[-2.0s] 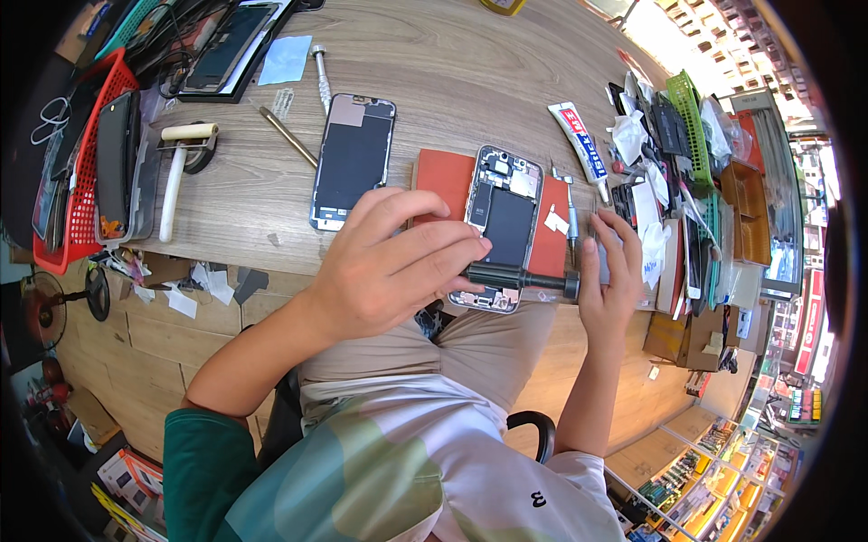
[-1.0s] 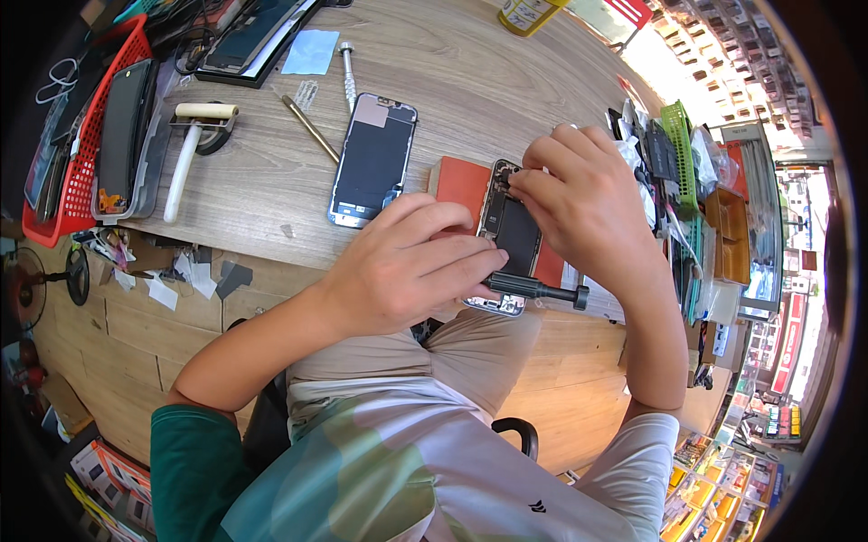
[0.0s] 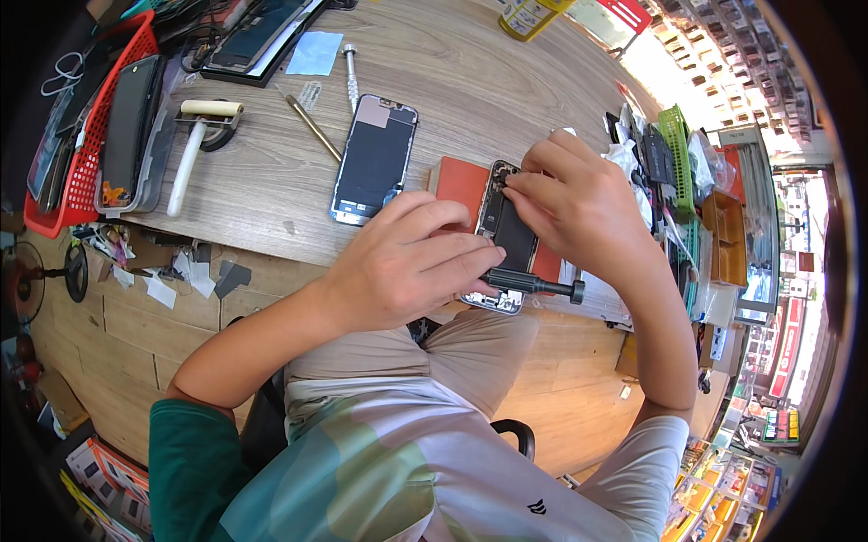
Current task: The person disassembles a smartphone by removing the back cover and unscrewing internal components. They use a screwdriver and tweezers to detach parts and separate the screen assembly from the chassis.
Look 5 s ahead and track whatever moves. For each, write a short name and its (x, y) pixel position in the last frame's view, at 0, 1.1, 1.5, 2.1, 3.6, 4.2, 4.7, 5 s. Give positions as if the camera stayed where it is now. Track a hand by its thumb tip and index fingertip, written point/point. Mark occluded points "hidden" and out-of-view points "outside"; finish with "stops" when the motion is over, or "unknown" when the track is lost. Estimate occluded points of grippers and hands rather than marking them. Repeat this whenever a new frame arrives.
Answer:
right hand: (521, 200)/(525, 191) (542, 193)/(542, 177) (570, 287)/(548, 247) (589, 268)/(570, 225) (523, 196)/(521, 183) (526, 188)/(528, 173) (562, 169)/(555, 157) (534, 182)/(528, 168)

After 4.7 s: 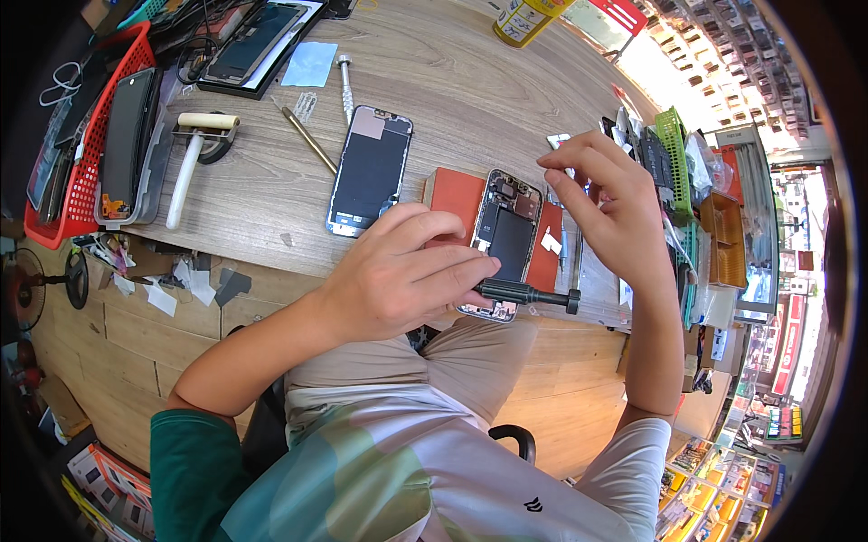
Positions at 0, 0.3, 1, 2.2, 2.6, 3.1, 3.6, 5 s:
dark precision screwdriver with round cap: (519, 293) (519, 292) (518, 290) (502, 314) (502, 326) (514, 332) (516, 340) (512, 343)
metal tweezers: (579, 257) (579, 257) (579, 257) (579, 257) (582, 273) (644, 188) (555, 203) (550, 200)
left hand: (465, 307)/(494, 262) (465, 307)/(493, 262) (468, 307)/(495, 259) (449, 325)/(483, 268) (463, 331)/(479, 276) (477, 321)/(483, 284) (478, 328)/(481, 296) (473, 322)/(481, 296)
right hand: (557, 177)/(550, 165) (529, 191)/(523, 176) (511, 182)/(509, 175) (602, 245)/(607, 232) (586, 263)/(595, 260) (676, 236)/(634, 204) (531, 234)/(533, 204) (526, 229)/(526, 201)

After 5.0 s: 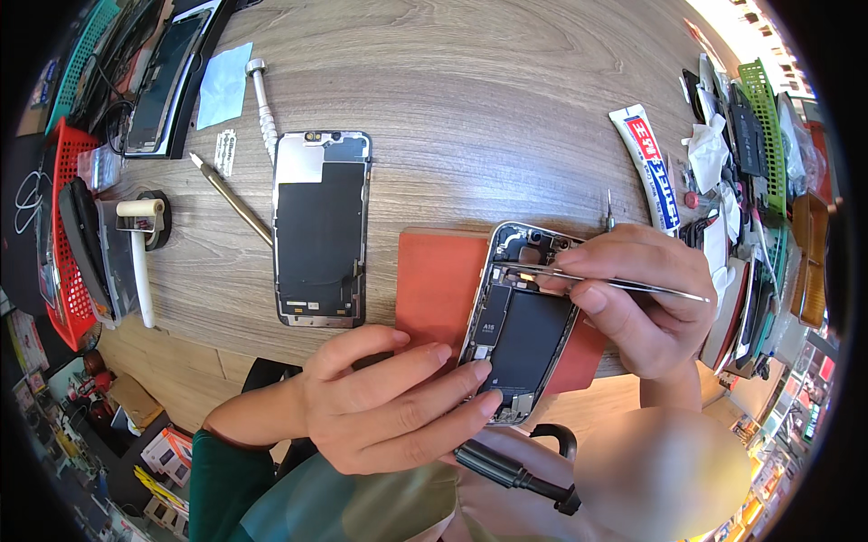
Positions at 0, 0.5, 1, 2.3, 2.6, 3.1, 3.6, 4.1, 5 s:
dark precision screwdriver with round cap: (505, 470) (504, 470) (505, 469) (504, 458) (507, 423) (498, 404) (396, 301) (446, 313) (457, 320)
metal tweezers: (604, 280) (608, 277) (606, 278) (677, 229) (648, 276) (656, 301) (656, 301) hidden hidden
gray precision screwdriver: (610, 222) (610, 222) (610, 222) (610, 222) (610, 222) (610, 222) (610, 222) (610, 222) (713, 309)
left hand: (464, 436)/(484, 396) (461, 434)/(481, 395) (461, 437)/(482, 391) (463, 415)/(480, 375) (460, 399)/(482, 357) (458, 380)/(480, 350) (396, 315)/(371, 330) (439, 318)/(391, 347) (451, 349)/(475, 332)
right hand: (563, 299)/(566, 260) (563, 295)/(570, 256) (573, 293)/(564, 250) (670, 251)/(675, 224) (640, 288)/(648, 259) (635, 336)/(653, 314) (625, 284)/(636, 252) (605, 305)/(619, 286) (737, 300)/(739, 277)

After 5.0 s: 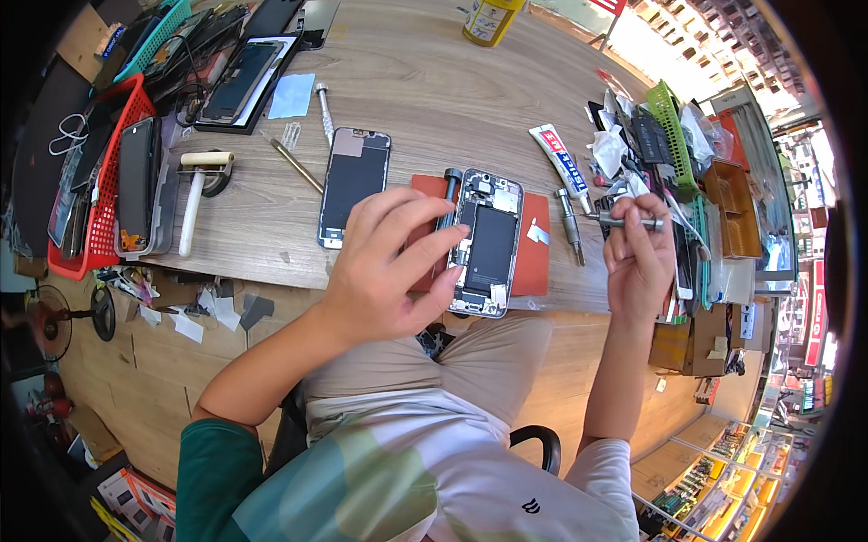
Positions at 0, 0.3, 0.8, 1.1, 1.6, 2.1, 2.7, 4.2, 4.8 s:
gray precision screwdriver: (621, 222) (560, 164) (527, 160) (523, 158) (509, 154) (502, 154) (528, 137) (522, 127) (559, 143)
left hand: (440, 267)/(457, 233) (450, 292)/(471, 251) (446, 292)/(466, 257) (445, 291)/(466, 255) (439, 287)/(468, 253) (449, 284)/(470, 248) (463, 281)/(475, 246) unknown
right hand: (639, 212)/(636, 201) (563, 154)/(568, 140) (524, 155)/(524, 138) (515, 151)/(516, 142) (499, 155)/(507, 143) (494, 164)/(495, 125) (518, 138)/(526, 121) (529, 143)/(524, 116) (538, 162)/(542, 129)

